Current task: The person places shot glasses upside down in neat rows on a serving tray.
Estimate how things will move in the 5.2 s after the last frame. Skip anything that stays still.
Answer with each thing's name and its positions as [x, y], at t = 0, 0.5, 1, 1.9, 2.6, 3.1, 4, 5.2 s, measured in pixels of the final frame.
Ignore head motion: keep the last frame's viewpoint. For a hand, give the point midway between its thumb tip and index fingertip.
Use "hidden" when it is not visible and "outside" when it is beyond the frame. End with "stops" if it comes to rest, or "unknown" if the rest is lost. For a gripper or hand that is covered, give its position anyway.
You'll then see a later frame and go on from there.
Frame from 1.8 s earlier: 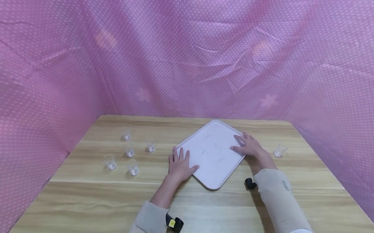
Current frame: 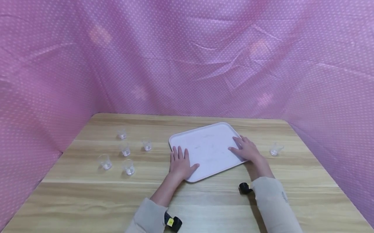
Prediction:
right hand: [229, 142] [230, 146] [232, 149] [243, 150] [244, 156] [244, 157] [284, 144] [272, 149]

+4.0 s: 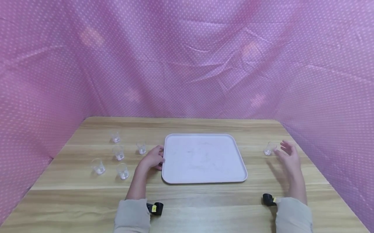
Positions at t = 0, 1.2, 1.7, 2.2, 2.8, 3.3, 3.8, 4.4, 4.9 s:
clear shot glass: [269, 149] [269, 149] [269, 149] [268, 146] [252, 137] [239, 138] [233, 138] [232, 141] [230, 147]
right hand: [276, 144] [265, 149] [266, 150] [263, 145] [247, 138] [234, 138] [233, 139] [229, 137] [226, 143]

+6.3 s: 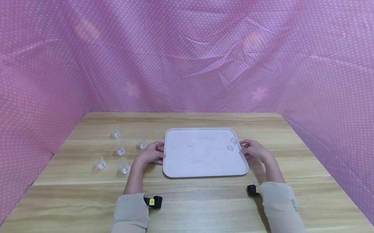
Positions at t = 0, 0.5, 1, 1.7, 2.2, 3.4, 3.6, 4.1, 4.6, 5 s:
clear shot glass: [123, 166] [123, 166] [123, 166] [123, 166] [123, 166] [123, 169] [123, 169] [123, 169] [127, 169] [136, 158]
left hand: [163, 149] [158, 139] [133, 140] [120, 158] [121, 164] [123, 171] [124, 171] [124, 171] [127, 169] [137, 160]

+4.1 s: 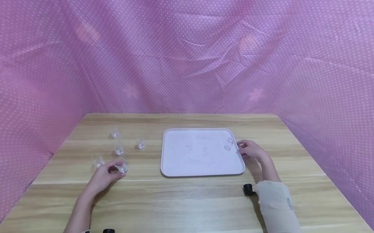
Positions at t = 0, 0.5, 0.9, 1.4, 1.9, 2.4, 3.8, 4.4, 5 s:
clear shot glass: [122, 166] [125, 166] [134, 156] [151, 144] [176, 136] [193, 134] [210, 139] [216, 142] [219, 143]
left hand: [122, 168] [126, 166] [135, 157] [151, 146] [175, 139] [190, 137] [209, 134] [216, 137] [219, 139]

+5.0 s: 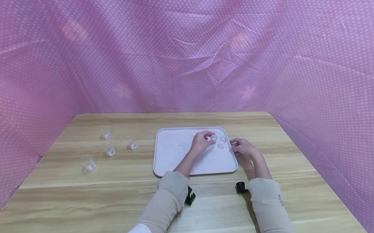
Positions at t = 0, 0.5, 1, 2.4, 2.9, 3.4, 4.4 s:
left hand: [212, 137] [213, 138] [203, 132] [133, 131] [131, 135] [134, 142] [133, 145]

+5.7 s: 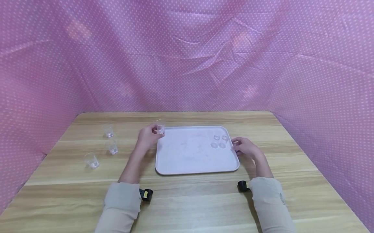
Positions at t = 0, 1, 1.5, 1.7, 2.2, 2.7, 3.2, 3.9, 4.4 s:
clear shot glass: [160, 128] [187, 126] [196, 129] [200, 131] [203, 133] [200, 134] [200, 135] [204, 139] [207, 140]
left hand: [160, 131] [186, 131] [196, 134] [198, 135] [199, 137] [196, 137] [196, 131] [204, 134] [207, 136]

